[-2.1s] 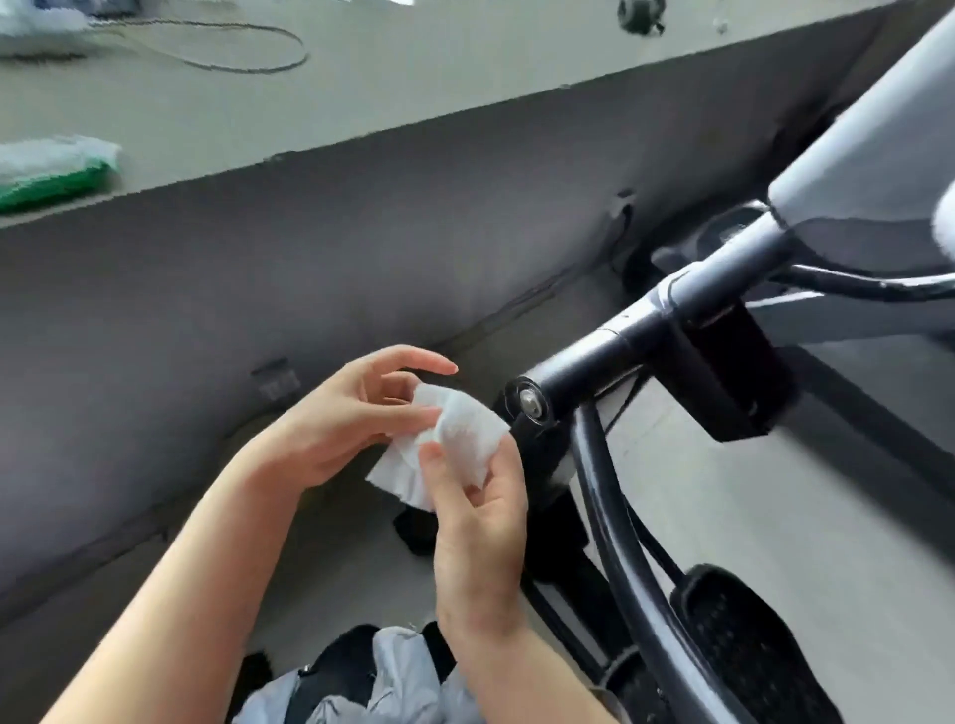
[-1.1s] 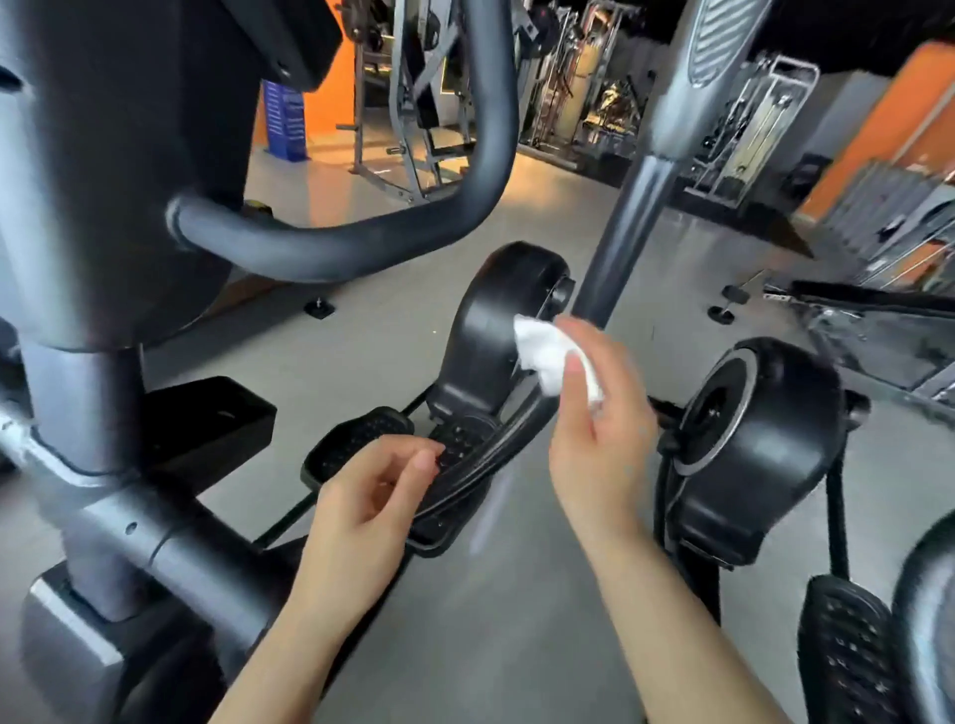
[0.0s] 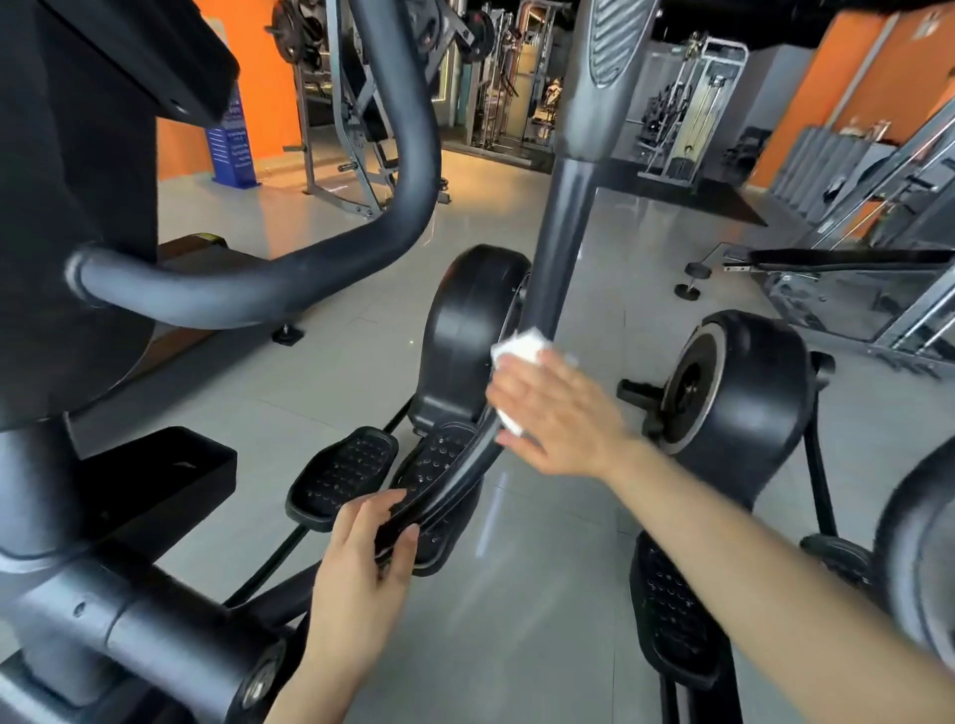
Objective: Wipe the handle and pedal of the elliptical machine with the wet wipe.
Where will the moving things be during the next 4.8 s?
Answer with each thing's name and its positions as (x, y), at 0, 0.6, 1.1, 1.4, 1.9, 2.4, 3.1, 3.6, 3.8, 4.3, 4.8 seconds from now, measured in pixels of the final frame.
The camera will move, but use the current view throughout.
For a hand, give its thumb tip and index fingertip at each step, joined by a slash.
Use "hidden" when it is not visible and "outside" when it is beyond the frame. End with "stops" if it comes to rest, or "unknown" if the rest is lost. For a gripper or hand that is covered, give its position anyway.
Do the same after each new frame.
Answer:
white wet wipe: (519, 373) (311, 551) outside outside outside outside outside outside outside (32, 316) (43, 311)
left hand: (408, 530)/(404, 495) (216, 633)/(221, 608) outside outside outside outside outside outside outside (0, 269)/(47, 246) (22, 282)/(86, 246)
right hand: (492, 416)/(493, 374) (282, 577)/(276, 592) outside outside outside outside outside/(7, 363) outside/(31, 307) outside/(22, 381) (22, 328)/(48, 313) (27, 316)/(60, 316)

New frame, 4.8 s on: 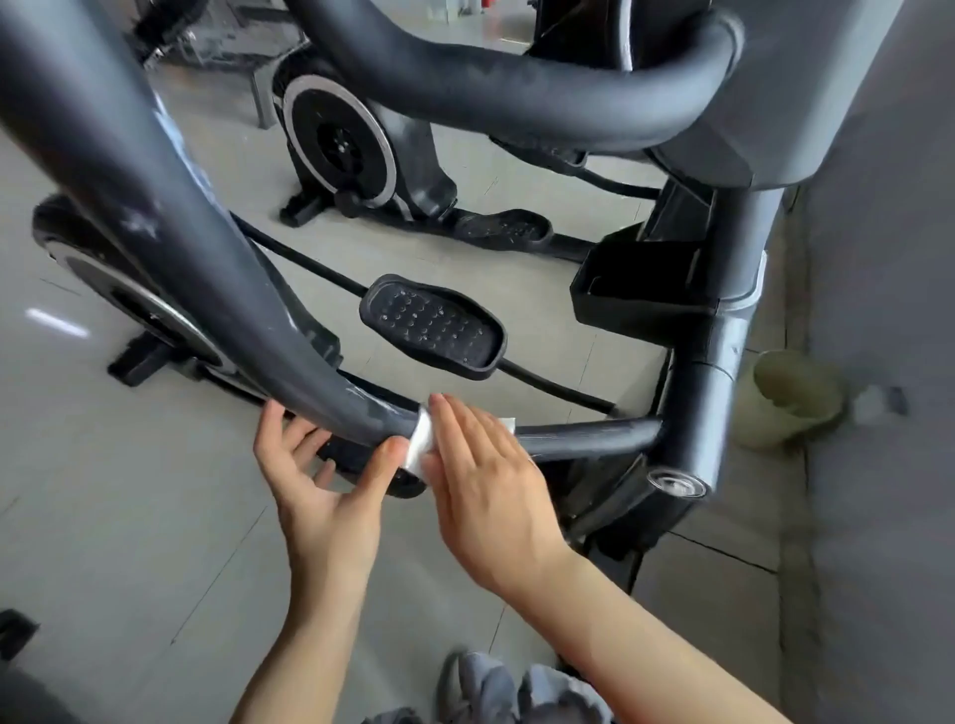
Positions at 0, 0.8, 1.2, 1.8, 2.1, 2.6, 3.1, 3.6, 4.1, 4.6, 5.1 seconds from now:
white wet wipe: (428, 440) (444, 452) (459, 448) (209, 313) outside (99, 169) (263, 361) (322, 413) (307, 409) (568, 451) (596, 457)
left hand: (405, 439)/(291, 391) (388, 438)/(287, 401) (336, 444)/(288, 416) unknown
right hand: (445, 451)/(448, 403) (459, 452)/(462, 405) (474, 469)/(471, 406) (258, 356)/(273, 210) outside (102, 226)/outside (272, 393)/(271, 252) (335, 458)/(324, 353) (364, 481)/(322, 356) (612, 452)/(565, 414) (604, 422)/(577, 425)

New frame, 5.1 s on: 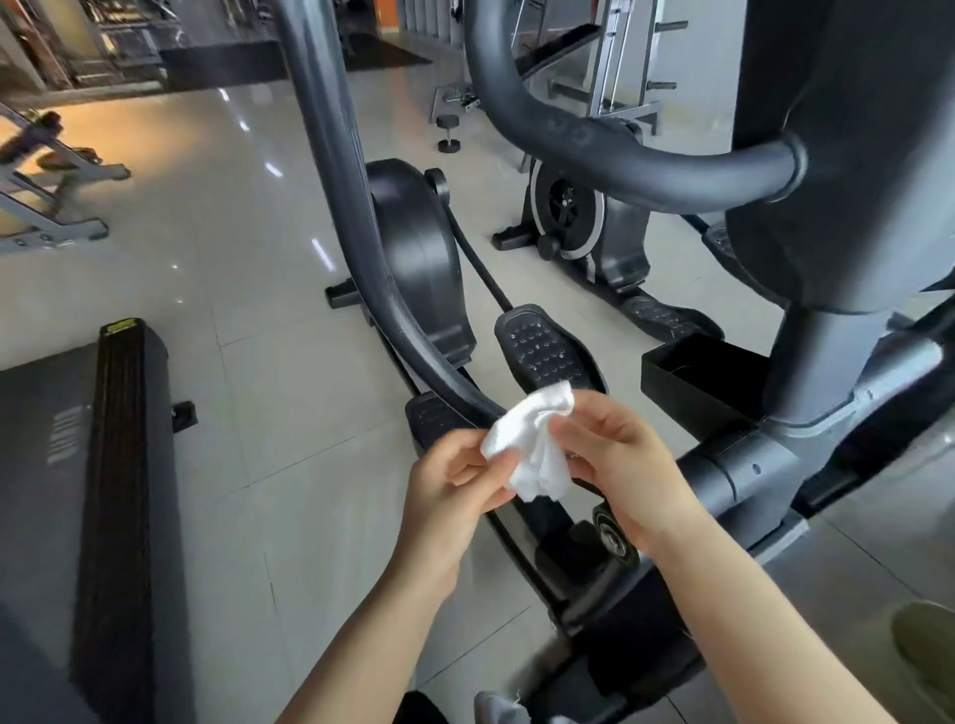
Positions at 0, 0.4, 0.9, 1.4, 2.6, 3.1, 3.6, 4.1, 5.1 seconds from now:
white wet wipe: (533, 440) (504, 440) (544, 461) (347, 219) (273, 29) (359, 290) (528, 449) (447, 397) (257, 301)
left hand: (510, 454)/(507, 446) (504, 454)/(491, 461) (444, 456)/(443, 444) (289, 321)/(308, 312) outside (282, 251)/(288, 253) (373, 419)/(390, 430) (356, 424)/(365, 428) (237, 270)/(244, 268)
right hand: (554, 419)/(531, 406) (529, 462)/(519, 427) (578, 515)/(581, 478) (344, 226)/(376, 189) outside (362, 280)/(385, 267) (535, 444)/(544, 437) (458, 389)/(460, 384) (273, 318)/(249, 304)

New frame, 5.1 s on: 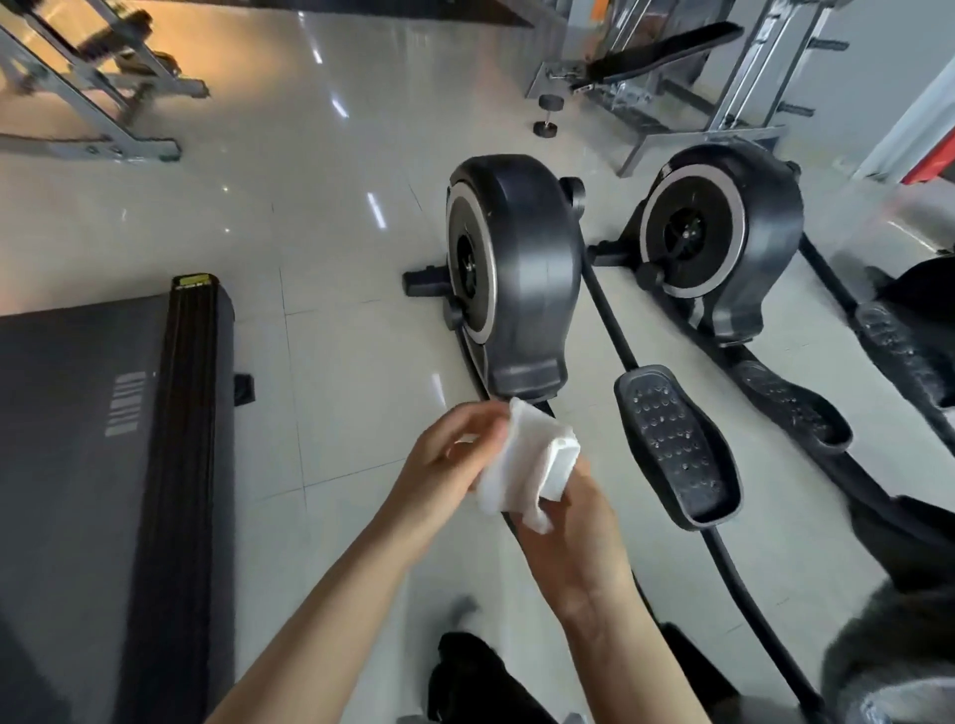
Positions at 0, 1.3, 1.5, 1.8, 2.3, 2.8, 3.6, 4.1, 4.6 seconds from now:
white wet wipe: (527, 463) (915, 431) outside outside outside outside outside (905, 683) (940, 708)
left hand: (518, 420)/(516, 409) outside outside outside outside outside outside (901, 436)/outside (843, 451)/(934, 502)
right hand: (531, 478)/(506, 456) (928, 416)/(912, 461) outside outside outside outside outside (838, 653)/(907, 643) (856, 662)/(876, 690)

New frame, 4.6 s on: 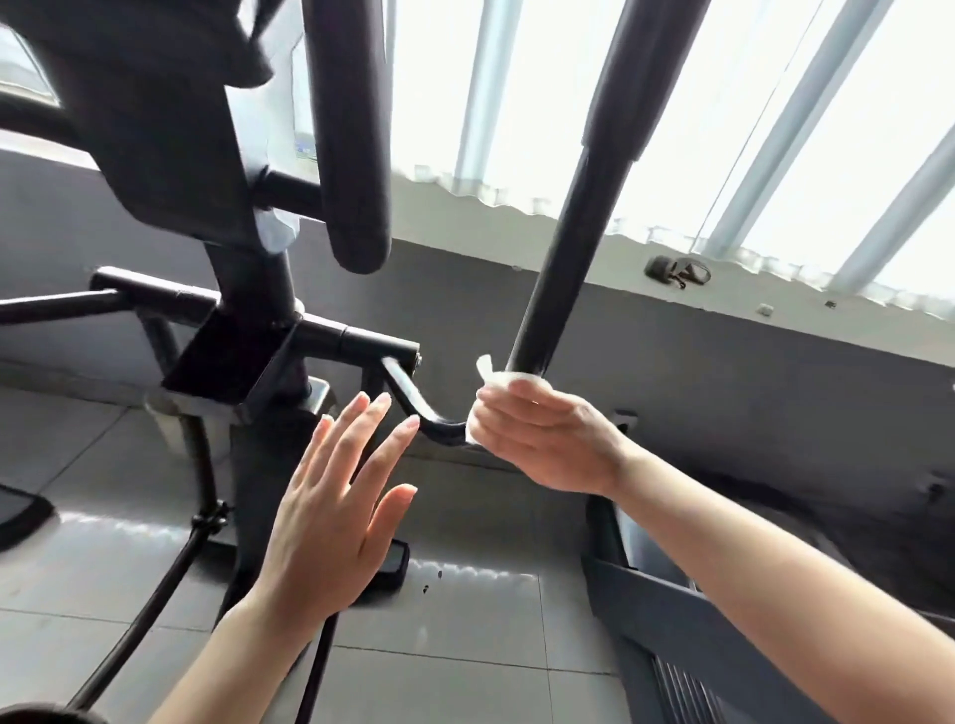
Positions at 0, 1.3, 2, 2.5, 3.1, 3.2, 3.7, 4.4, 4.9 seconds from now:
white wet wipe: (495, 393) (462, 428) (408, 386) (385, 369) (501, 412) (439, 426) (366, 419) (410, 376) (479, 413)
left hand: (407, 466)/(405, 412) (431, 485)/(423, 450) (262, 406)/(258, 378) (254, 421)/(229, 374) (256, 419)/(235, 384) (256, 422)/(235, 389) (328, 395)/(371, 420) (397, 380)/(410, 370) (460, 423)/(475, 403)
right hand: (506, 420)/(496, 414) (477, 435)/(450, 407) (444, 424)/(438, 394) (393, 385)/(401, 351) (454, 432)/(452, 429) (455, 417)/(453, 423) (379, 396)/(375, 397) (477, 417)/(449, 401) (502, 388)/(494, 381)

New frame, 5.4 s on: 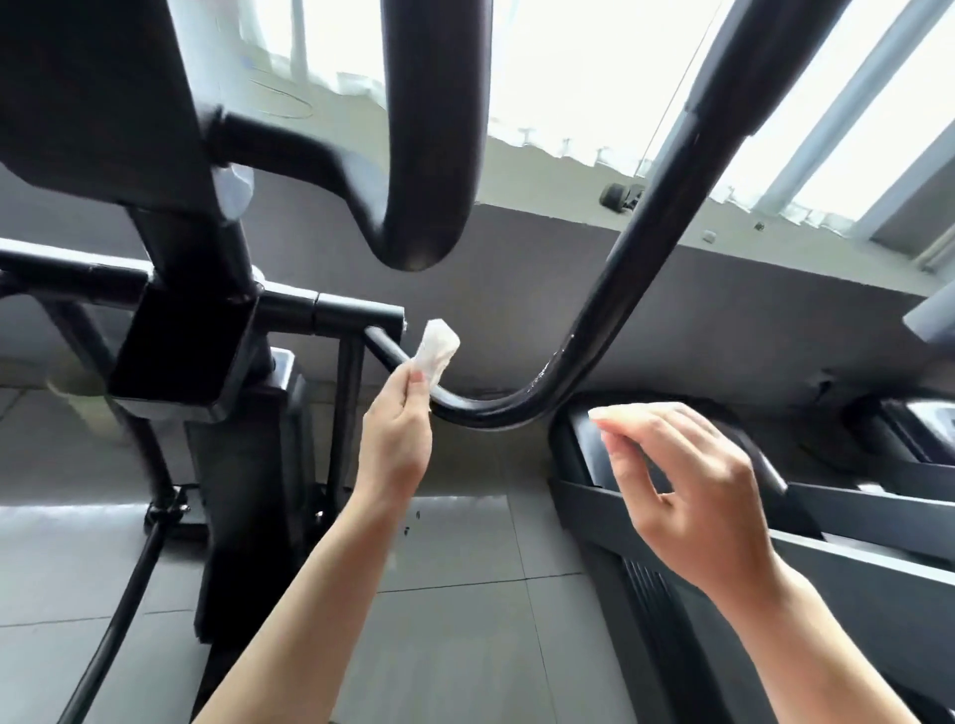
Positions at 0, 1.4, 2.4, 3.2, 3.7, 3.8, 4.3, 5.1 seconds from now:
white wet wipe: (434, 351) (608, 401) (407, 361) (478, 401) (683, 181) (662, 227) (703, 213) (577, 297)
left hand: (419, 364)/(446, 353) (589, 382)/(588, 392) (500, 422)/(496, 422) (591, 379)/(545, 396) (758, 308)/(669, 337) (790, 315)/(709, 314) (765, 311)/(692, 324) (627, 284)/(634, 295)
right hand: (617, 424)/(598, 414) (628, 398)/(601, 393) (420, 343)/(386, 352) (478, 392)/(468, 395) (659, 151)/(696, 111) (671, 229)/(709, 195) (694, 222)/(716, 231) (584, 286)/(586, 307)

